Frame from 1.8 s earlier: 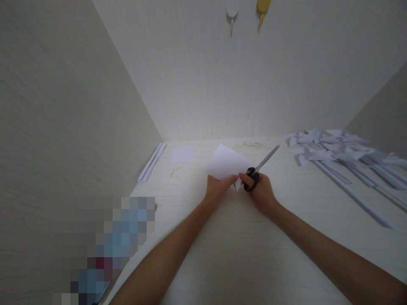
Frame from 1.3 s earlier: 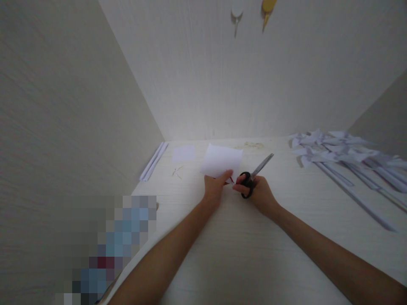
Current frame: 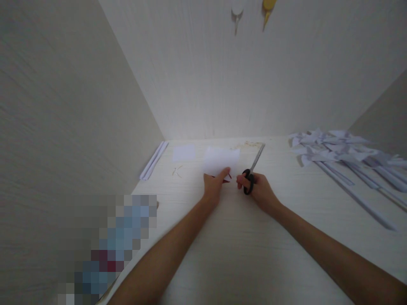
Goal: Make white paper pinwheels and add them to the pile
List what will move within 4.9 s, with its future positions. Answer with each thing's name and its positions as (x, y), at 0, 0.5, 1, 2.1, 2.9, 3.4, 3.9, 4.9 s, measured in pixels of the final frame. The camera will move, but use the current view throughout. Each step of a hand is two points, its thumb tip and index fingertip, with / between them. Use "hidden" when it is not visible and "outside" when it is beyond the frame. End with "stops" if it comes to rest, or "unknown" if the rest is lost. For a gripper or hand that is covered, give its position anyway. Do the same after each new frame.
white paper square for a pinwheel: (221, 162) (201, 158) (200, 160) (200, 159) (217, 158) (225, 160) (226, 160) (223, 166)
black-handled scissors: (252, 169) (234, 190) (234, 190) (235, 190) (254, 170) (255, 171) (255, 170) (272, 161)
left hand: (229, 168)/(225, 166) (211, 161)/(208, 161) (211, 161)/(209, 162) (211, 160)/(208, 161) (227, 166)/(221, 165) (235, 171)/(231, 171) (236, 171)/(232, 171) (223, 166)/(220, 162)
right hand: (236, 177)/(239, 185) (226, 197)/(246, 212) (227, 197)/(246, 212) (227, 196)/(246, 211) (237, 177)/(236, 182) (236, 182)/(239, 179) (236, 180)/(239, 181) (251, 168)/(254, 172)

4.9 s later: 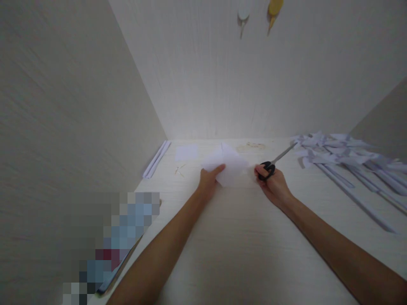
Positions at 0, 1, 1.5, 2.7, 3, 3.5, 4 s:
black-handled scissors: (274, 162) (257, 171) stops
left hand: (226, 165)/(223, 161) (235, 168)/(234, 166) (236, 170)/(234, 169) (239, 171)/(235, 167) (239, 171)/(233, 164) (240, 172)/(236, 168) (241, 172)/(238, 170)
right hand: (253, 168)/(256, 172) (240, 180)/(242, 183) (238, 185)/(241, 183) (238, 181)/(242, 185) (236, 184)/(242, 184) (237, 180)/(243, 186) (237, 180)/(243, 187)

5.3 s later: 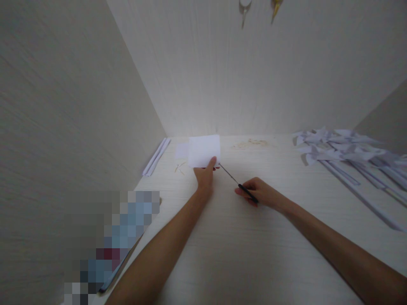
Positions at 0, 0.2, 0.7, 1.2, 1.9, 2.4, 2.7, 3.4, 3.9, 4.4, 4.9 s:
white paper square for a pinwheel: (204, 151) (204, 151) (204, 151) (205, 151) (204, 151) (202, 151) (220, 153) (233, 157) (229, 155) (216, 153) (213, 154)
black-handled scissors: (239, 185) (239, 184) (241, 184) (241, 184) (241, 184) (241, 184) (255, 166) (254, 168) (254, 166) (258, 159) (251, 164)
left hand: (216, 157)/(211, 159) (216, 157)/(212, 159) (215, 157)/(212, 160) (215, 157)/(212, 160) (215, 157)/(211, 159) (213, 157)/(208, 157) (229, 162)/(222, 159) (242, 170)/(234, 160) (238, 167)/(230, 159) (227, 161)/(226, 162) (225, 161)/(225, 163)
right hand: (234, 193)/(252, 202) (234, 192)/(251, 201) (234, 191)/(250, 201) (234, 191)/(250, 201) (234, 191)/(250, 201) (235, 192)/(249, 200) (240, 177)/(240, 177) (241, 175)/(244, 177) (240, 180)/(243, 177) (249, 169)/(249, 166) (257, 168)/(259, 163)

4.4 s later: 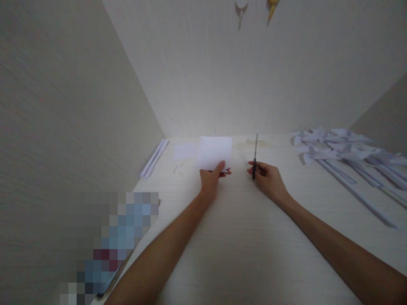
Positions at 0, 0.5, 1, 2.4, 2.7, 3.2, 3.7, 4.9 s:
white paper square for a pinwheel: (214, 154) (211, 155) (213, 156) (224, 157) (228, 158) (228, 158) (232, 163) (238, 174)
black-handled scissors: (255, 159) (249, 163) (240, 163) (242, 157) stops
left hand: (225, 161)/(224, 163) (223, 162)/(223, 164) (224, 164)/(224, 165) (234, 168)/(229, 172) (237, 170)/(231, 175) (236, 170)/(230, 175) (218, 161)/(222, 160) (238, 177)/(235, 179)
right hand: (247, 170)/(247, 166) (255, 168)/(257, 163) (247, 164)/(245, 161) (238, 182)/(238, 183) (238, 179)/(240, 185) (241, 180)/(239, 176) (242, 180)/(239, 179) (241, 176)/(242, 177)

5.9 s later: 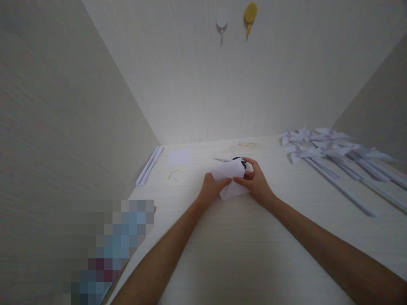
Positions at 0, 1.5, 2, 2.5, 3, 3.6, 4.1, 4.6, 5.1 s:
white paper square for a pinwheel: (231, 179) (223, 174) (225, 174) (228, 175) (230, 176) stops
left hand: (232, 180)/(229, 174) (221, 171)/(219, 167) (224, 173)/(220, 169) (228, 175)/(223, 170) (229, 176)/(225, 173) (231, 178)/(227, 173) stops
right hand: (235, 178)/(243, 160) (241, 178)/(242, 172) (233, 181)/(232, 182) stops

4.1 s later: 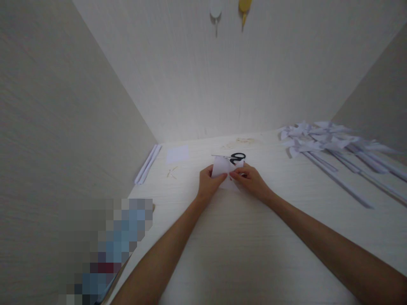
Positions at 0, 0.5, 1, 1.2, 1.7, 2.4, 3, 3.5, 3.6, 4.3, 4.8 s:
white paper square for a pinwheel: (228, 173) (228, 173) (229, 174) (228, 173) (230, 173) (228, 172) (221, 168) (226, 169) (227, 169) stops
left hand: (228, 174)/(226, 169) (228, 174)/(225, 169) (231, 175)/(227, 170) (229, 174)/(226, 169) (230, 174)/(228, 173) (226, 172)/(215, 159) (217, 165)/(208, 159) (224, 169)/(214, 161) (225, 170)/(215, 161) (227, 168)/(216, 161) (229, 169)/(218, 161)
right hand: (231, 173)/(231, 179) (231, 173)/(232, 179) (231, 173)/(231, 179) (230, 174)/(232, 179) (233, 172)/(246, 164) (237, 171)/(244, 159) (227, 184)/(225, 180) (231, 172)/(231, 176) (230, 173)/(231, 174) (230, 171)/(233, 173) (232, 169)/(236, 171)

